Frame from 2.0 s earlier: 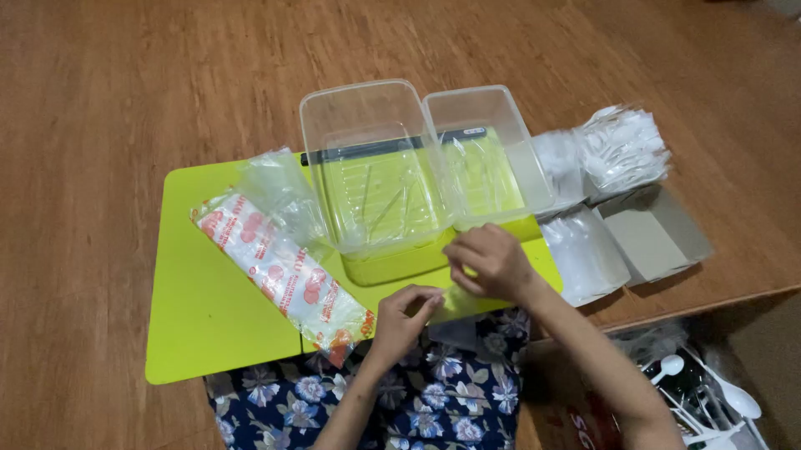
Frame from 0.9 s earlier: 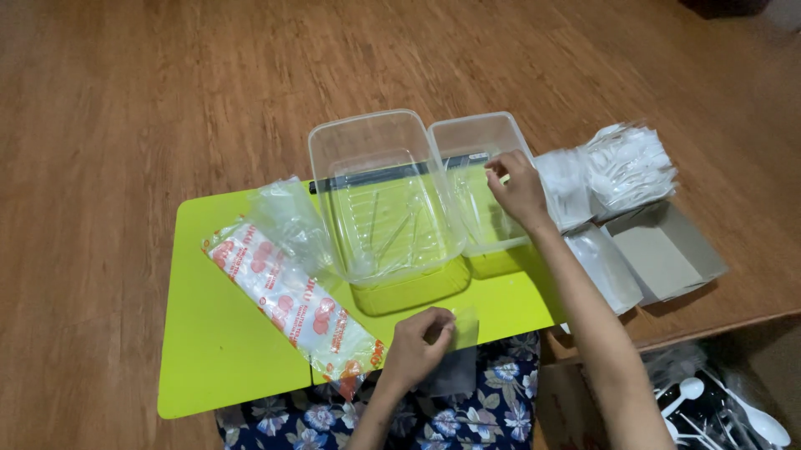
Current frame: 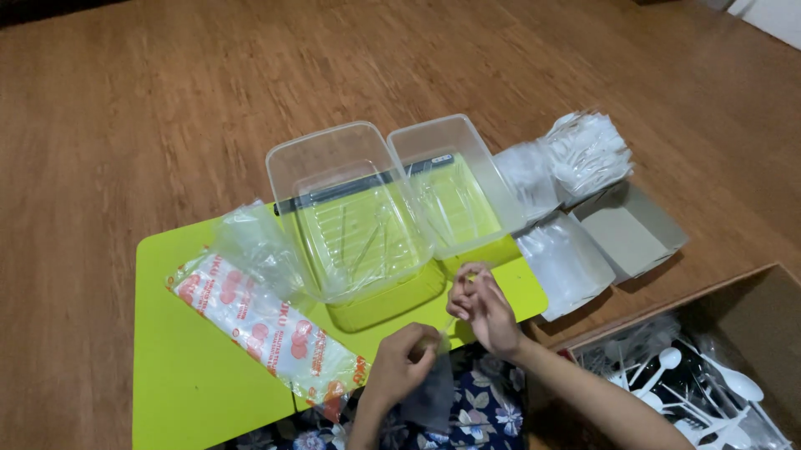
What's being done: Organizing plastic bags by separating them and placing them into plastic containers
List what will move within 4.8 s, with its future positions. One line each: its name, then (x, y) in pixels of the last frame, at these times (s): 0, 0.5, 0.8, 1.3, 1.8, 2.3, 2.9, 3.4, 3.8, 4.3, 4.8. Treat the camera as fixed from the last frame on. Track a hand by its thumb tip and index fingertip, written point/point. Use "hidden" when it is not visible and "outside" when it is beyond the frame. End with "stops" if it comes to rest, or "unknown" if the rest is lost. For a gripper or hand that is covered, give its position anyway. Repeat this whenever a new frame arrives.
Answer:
small clear plastic bag: (431, 387) (430, 392) (432, 391) (432, 390) (434, 389) (438, 383) (436, 372) (432, 369) (432, 372) (432, 371) (428, 377)
clear plastic fork: (463, 300) (478, 293) (476, 298) (473, 298) (465, 306) (446, 346) (435, 365) (431, 359) (432, 362) (432, 361) hidden
clear plastic spoon: (342, 247) (342, 247) (342, 247) (342, 247) (342, 247) (342, 247) (342, 247) (342, 247) (351, 254) (353, 254) (475, 311)
left hand: (431, 348)/(438, 341) (441, 354)/(449, 347) (448, 353)/(447, 348) (448, 354)/(441, 351) (449, 357)/(441, 355) (447, 352)/(437, 350) (437, 340)/(424, 344) (434, 339)/(423, 338) (432, 342)/(421, 341) (431, 343)/(420, 342) (440, 351)/(430, 348)
right hand: (478, 274)/(460, 279) (527, 243)/(497, 291) (518, 249)/(493, 296) (514, 256)/(491, 299) (505, 259)/(484, 302) (460, 290)/(437, 307) (386, 262)/(383, 260) (363, 263)/(342, 235) (370, 255)/(352, 250) (356, 240)/(352, 232) (450, 321)/(452, 316)

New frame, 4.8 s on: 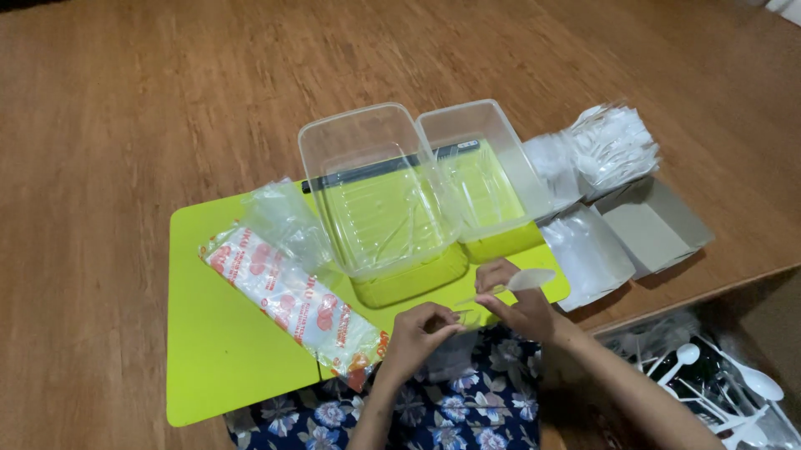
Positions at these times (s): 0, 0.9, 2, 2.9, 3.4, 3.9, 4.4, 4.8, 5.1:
small clear plastic bag: (452, 351) (460, 349) (458, 357) (473, 367) (471, 357) (453, 348) (450, 370) (468, 362) (448, 361)
clear plastic spoon: (504, 288) (482, 282) (478, 291) (468, 350) hidden hidden hidden hidden hidden
left hand: (464, 328)/(455, 324) (468, 328)/(459, 323) (464, 324)/(453, 322) (454, 318)/(441, 290) (453, 313)/(442, 294) (452, 321)/(455, 293) (455, 331)/(458, 307) (464, 336)/(464, 328) (435, 331)/(436, 325)
right hand: (477, 298)/(480, 293) (465, 305)/(464, 306) (501, 270)/(506, 253) (461, 322)/(444, 303) (470, 313)/(458, 277) (475, 331)/(463, 309) (462, 336)/(470, 330) (474, 325)/(465, 299) (444, 371)/(448, 359)

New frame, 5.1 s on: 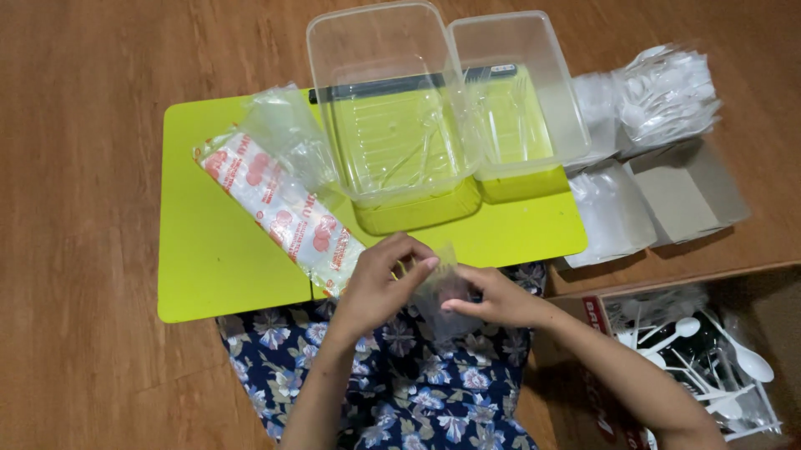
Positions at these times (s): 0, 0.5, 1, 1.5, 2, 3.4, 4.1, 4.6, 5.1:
small clear plastic bag: (444, 295) (278, 208) (201, 136) (182, 169) (184, 172) (191, 182) stops
small clear plastic bag: hidden hidden hidden hidden hidden hidden (402, 296) (459, 329) (478, 251)
left hand: (436, 263)/(436, 258) (208, 184)/(207, 178) (200, 175)/(202, 167) (189, 222)/(192, 207) (214, 227)/(199, 197) (266, 214)/(253, 194) (261, 220)/(245, 198) (438, 343)/(411, 239) (489, 233)/(486, 217)
right hand: (439, 305)/(444, 294) (438, 311)/(433, 311) (433, 327)/(430, 325) (431, 324)/(427, 324) (422, 315)/(408, 310) (355, 309)/(346, 277) (459, 332)/(452, 343) (423, 273)/(446, 273) (517, 136)/(517, 108)

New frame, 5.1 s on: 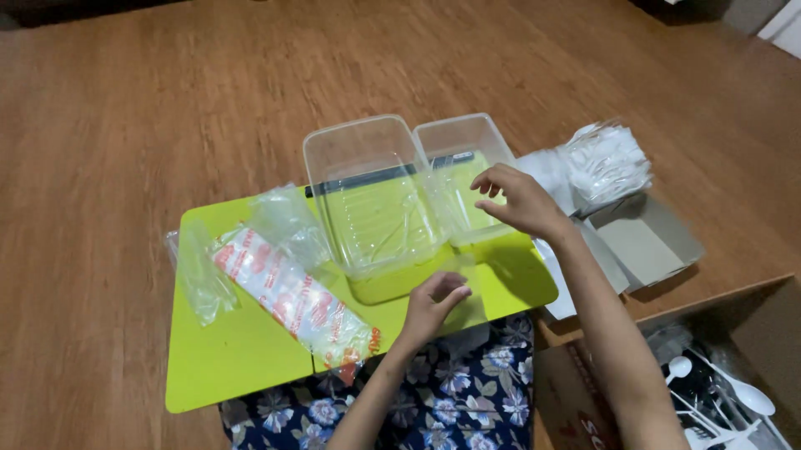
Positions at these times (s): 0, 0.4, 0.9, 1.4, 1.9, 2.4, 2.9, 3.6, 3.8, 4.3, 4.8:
small clear plastic bag: (463, 307) (465, 309) (461, 315) (472, 321) (474, 320) (473, 319) (470, 328) (462, 328) (464, 324) (466, 332) (464, 334)
clear plastic fork: hidden hidden (485, 187) (514, 270) (514, 267) (517, 264) (517, 264) (506, 261) (504, 268) (490, 276) (483, 288)
left hand: (471, 289)/(466, 276) (460, 272)/(467, 273) (458, 282)/(464, 277) (466, 294)/(475, 285) (467, 297)/(473, 293) (465, 299)/(478, 281) (474, 304)/(474, 300) (459, 295)/(469, 278) (461, 302)/(466, 297) (468, 306)/(467, 303) (472, 312)/(477, 304)
right hand: (478, 205)/(474, 185) (460, 217)/(462, 195) (477, 184)/(483, 175) (504, 275)/(504, 269) (494, 282)/(491, 277) (498, 279)/(484, 287) (498, 274)/(495, 269) (489, 273)/(487, 268) (490, 272)/(487, 268) (481, 283)/(482, 280) (484, 283)/(470, 286)

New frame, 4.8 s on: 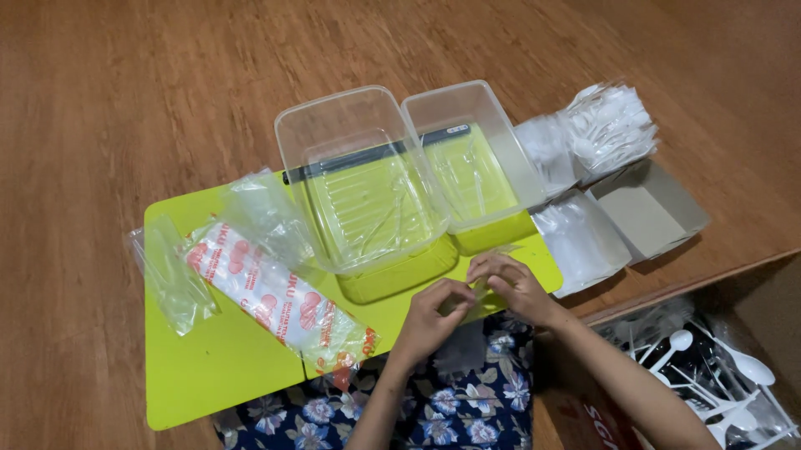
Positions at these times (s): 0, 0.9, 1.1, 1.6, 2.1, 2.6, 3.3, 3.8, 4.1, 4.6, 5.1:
small clear plastic bag: (463, 333) (457, 336) (457, 339) (454, 340) (455, 342) (461, 337) (459, 338) (457, 337) (459, 338) (463, 351) (463, 351)
clear plastic fork: (482, 280) (471, 301) (467, 301) (459, 324) (458, 333) (466, 329) (468, 312) (464, 319) (466, 316) (466, 327) hidden
clear plastic spoon: (379, 229) (379, 229) (379, 229) (379, 229) (379, 229) (362, 228) (384, 208) (501, 247) (511, 250) (499, 261) (479, 271)
left hand: (471, 307)/(477, 300) (470, 301)/(460, 259) (469, 300)/(456, 256) (454, 295)/(456, 275) (460, 280)/(458, 267) (458, 280)/(455, 266) (461, 291)/(456, 275) (472, 292)/(465, 291) (473, 291)/(467, 290) (467, 299)/(451, 305) (469, 298)/(455, 274)
right hand: (484, 275)/(468, 277) (483, 269)/(476, 254) (479, 270)/(478, 261) (383, 218)/(381, 203) (352, 237)/(340, 211) (360, 244)/(354, 234) (383, 187)/(375, 173) (525, 225)/(530, 225) (550, 222)/(551, 222) (530, 235)/(533, 233) (484, 262)/(490, 256)

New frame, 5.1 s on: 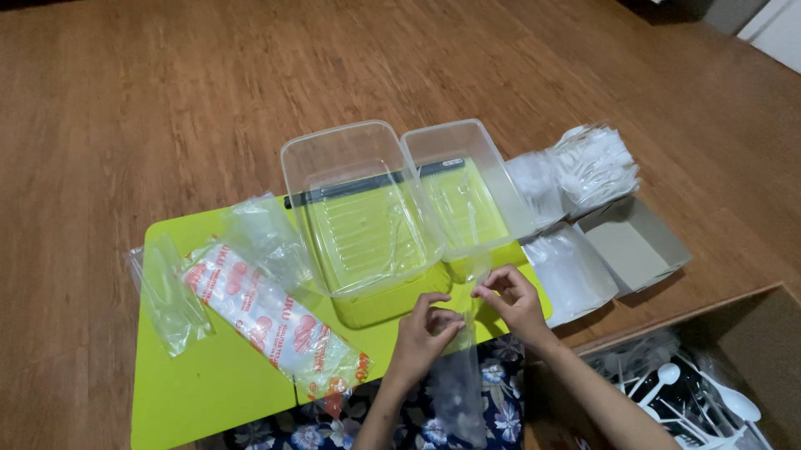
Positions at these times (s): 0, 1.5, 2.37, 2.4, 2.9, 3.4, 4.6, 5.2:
small clear plastic bag: (458, 380) (465, 376) (429, 338) (426, 338) (400, 365) (435, 355) (429, 326) (404, 317)
clear plastic spoon: (474, 300) (462, 358) (427, 335) (425, 336) hidden hidden hidden hidden
left hand: (464, 327)/(451, 302) (464, 324)/(452, 297) (402, 328)/(388, 313) (395, 324)/(381, 309) (392, 342)/(410, 304) (435, 346)/(404, 277) (426, 356)/(418, 316) (386, 362)/(397, 332)
right hand: (479, 291)/(486, 286) (457, 329)/(447, 308) (456, 344)/(462, 340) (455, 345)/(464, 342) (465, 379)/(435, 331) (439, 372)/(428, 361) (444, 324)/(447, 302) (434, 343)/(427, 303)

